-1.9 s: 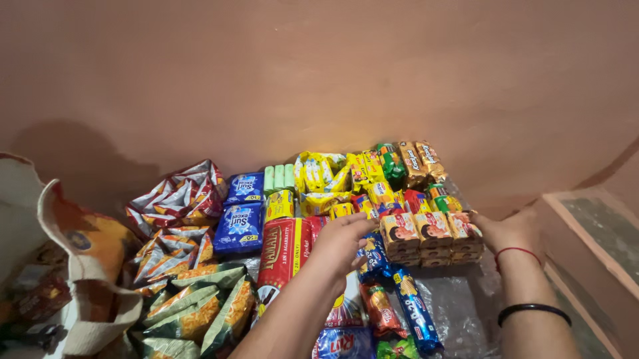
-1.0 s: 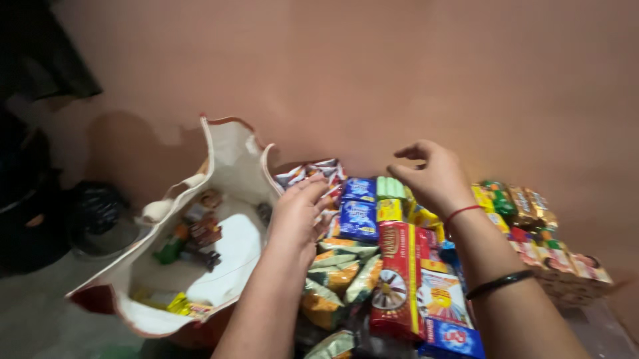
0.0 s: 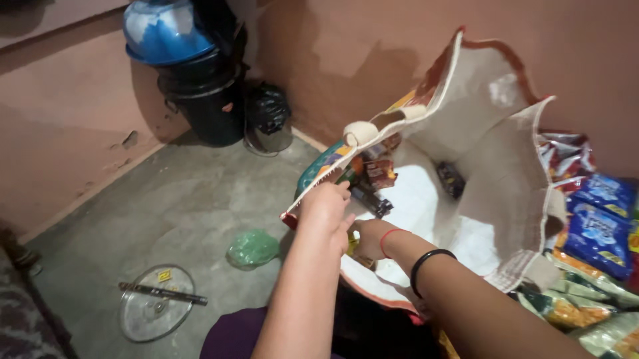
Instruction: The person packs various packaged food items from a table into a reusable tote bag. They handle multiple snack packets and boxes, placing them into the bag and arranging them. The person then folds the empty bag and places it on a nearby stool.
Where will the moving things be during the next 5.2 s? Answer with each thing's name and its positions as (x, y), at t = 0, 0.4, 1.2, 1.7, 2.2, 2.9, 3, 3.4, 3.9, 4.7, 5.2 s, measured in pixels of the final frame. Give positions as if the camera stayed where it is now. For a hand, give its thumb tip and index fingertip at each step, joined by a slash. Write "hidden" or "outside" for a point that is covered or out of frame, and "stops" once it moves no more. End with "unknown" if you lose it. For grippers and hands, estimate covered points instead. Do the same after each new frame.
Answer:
orange and cream tote bag: (434, 189) (432, 191) (384, 172) stops
yellow biscuit packet: (354, 245) (377, 233) (474, 179) outside outside outside outside outside outside outside outside
left hand: (349, 190)/(342, 175) (346, 191)/(339, 180) (408, 161)/(408, 169) outside/(637, 164) outside outside outside outside outside outside outside
right hand: (356, 257)/(352, 235) (362, 261)/(358, 255) (467, 204)/(496, 168) outside outside outside outside outside outside outside outside

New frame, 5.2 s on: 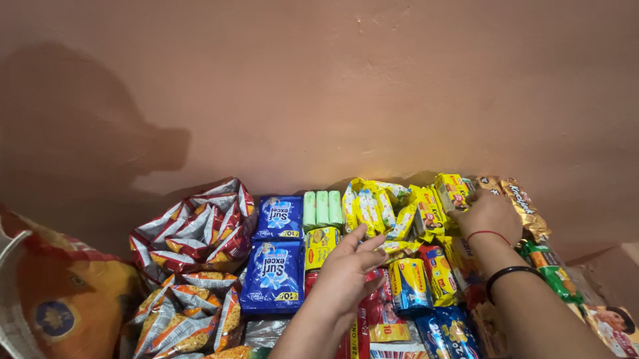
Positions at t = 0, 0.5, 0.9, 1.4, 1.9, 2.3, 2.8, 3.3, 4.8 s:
orange and cream tote bag: (55, 299) (55, 299) (55, 299) (55, 299) (134, 318) (133, 297) (123, 299) (101, 315) outside
left hand: (380, 256)/(365, 227) (365, 253)/(351, 216) (245, 262)/(258, 218) outside outside outside outside outside outside/(330, 355)
right hand: (449, 214)/(469, 203) (450, 191)/(466, 177) (344, 189)/(358, 169) outside/(21, 330) outside (94, 339)/(80, 326) (64, 350)/(38, 333) outside/(51, 343) outside

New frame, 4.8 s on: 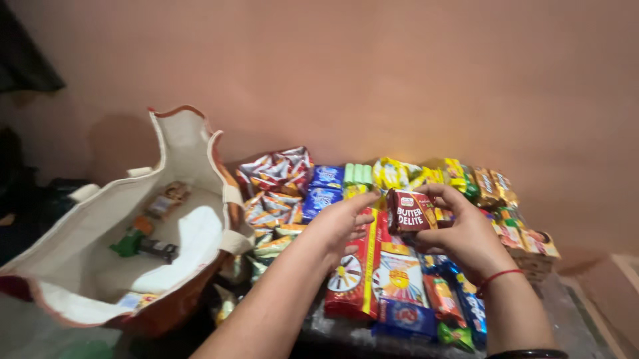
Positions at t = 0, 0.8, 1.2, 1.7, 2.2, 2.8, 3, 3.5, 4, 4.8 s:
orange and cream tote bag: (145, 229) (145, 229) (145, 229) (145, 229) (145, 229) (145, 229) (145, 229) (145, 229) (198, 203) (187, 203)
dark red Butter Delite biscuit packet: (412, 211) (506, 283) (502, 286) (487, 283) stops
left hand: (375, 194)/(368, 205) (443, 248)/(434, 255) (445, 253)/(438, 260) (445, 255)/(439, 262) (448, 244)/(443, 251) (355, 182)/(359, 177) (272, 173)/(274, 160) (169, 211)/(176, 202) (130, 209)/(127, 203) (129, 219)/(118, 212)
right hand: (420, 239)/(417, 195) (496, 300)/(512, 286) (485, 293)/(519, 304) (482, 290)/(502, 292) (484, 294)/(499, 293) (412, 222)/(414, 217) (320, 191)/(323, 184) (208, 216)/(207, 207) (221, 215)/(218, 212) (191, 216)/(185, 208)

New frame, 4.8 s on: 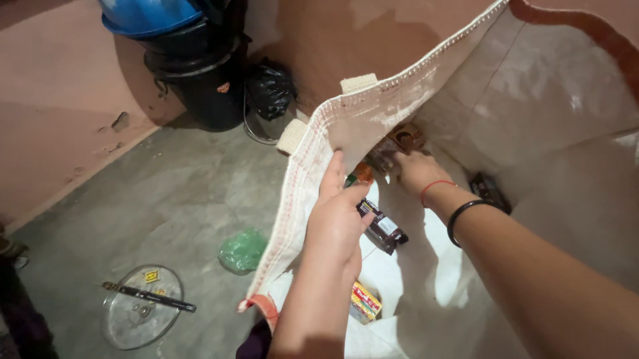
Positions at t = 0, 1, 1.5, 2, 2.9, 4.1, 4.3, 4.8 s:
orange and cream tote bag: (454, 189) (458, 196) (369, 161) stops
small Parle-G biscuit packet: (384, 158) (421, 197) outside hidden hidden outside outside outside
left hand: (363, 184)/(338, 153) (392, 191)/(353, 167) (565, 207)/(565, 234) unknown
right hand: (396, 174)/(390, 156) (418, 214)/(413, 177) (591, 278)/outside unknown

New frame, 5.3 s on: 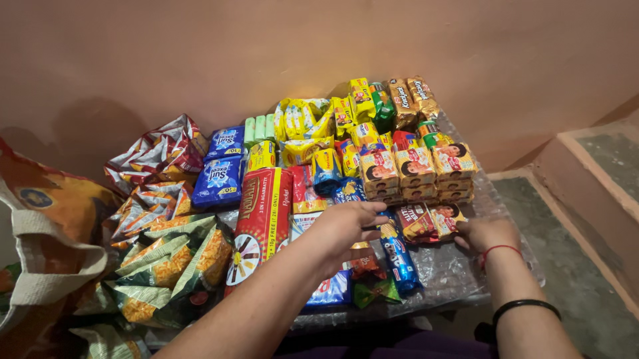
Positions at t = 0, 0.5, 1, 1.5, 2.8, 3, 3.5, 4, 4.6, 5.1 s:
orange and cream tote bag: (50, 249) (50, 249) (50, 249) (50, 249) (97, 221) (91, 224) (100, 224) (28, 267) stops
small Parle-G biscuit packet: (36, 224) (36, 224) (36, 224) (36, 224) (62, 232) (51, 237) (23, 254) outside (20, 180) (120, 191)
left hand: (374, 218)/(384, 208) (348, 196)/(362, 178) (97, 174)/(117, 149) outside outside outside outside outside (25, 157)/(71, 163) (22, 220)/(20, 220)
right hand: (457, 220)/(460, 222) (468, 179)/(480, 179) (163, 186)/(181, 170) (0, 274)/(6, 246) (88, 236)/(67, 218) (64, 241)/(55, 225) (38, 263)/(53, 250) outside (18, 217)/(70, 173) (111, 222)/(169, 164)

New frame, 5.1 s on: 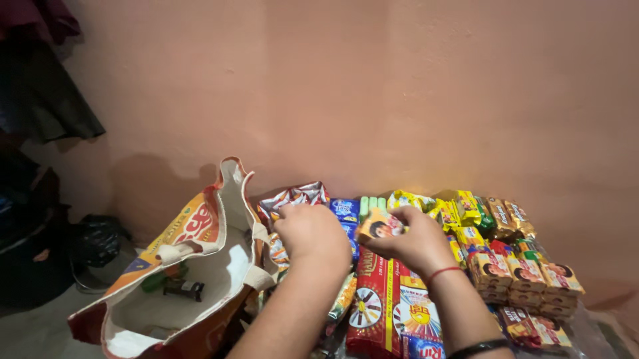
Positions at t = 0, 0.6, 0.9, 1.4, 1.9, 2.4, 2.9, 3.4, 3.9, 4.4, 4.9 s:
orange and cream tote bag: (185, 274) (185, 274) (185, 274) (185, 274) (185, 274) (185, 274) (185, 274) (185, 274) (185, 274) (185, 274) (240, 251)
small Parle-G biscuit packet: (380, 226) (437, 219) (476, 234) (573, 293) (581, 330) (559, 313) (557, 313) (553, 315) hidden hidden hidden
left hand: (322, 227)/(311, 227) (391, 242)/(383, 211) (446, 277)/(442, 227) (488, 299)/(492, 258) (501, 314)/(498, 278) (506, 319)/(506, 287) (509, 317)/(503, 278) (504, 313)/(499, 273) (441, 238)/(440, 210) (266, 225)/(270, 217) (213, 274)/(212, 261)
right hand: (366, 242)/(390, 217) (431, 240)/(453, 213) (469, 252)/(491, 228) (564, 305)/(589, 297) (584, 341)/(589, 318) (572, 335)/(573, 304) (553, 324)/(562, 306) (571, 328)/(607, 314) (475, 247)/(489, 226) (283, 252)/(284, 229) (262, 284)/(256, 273)

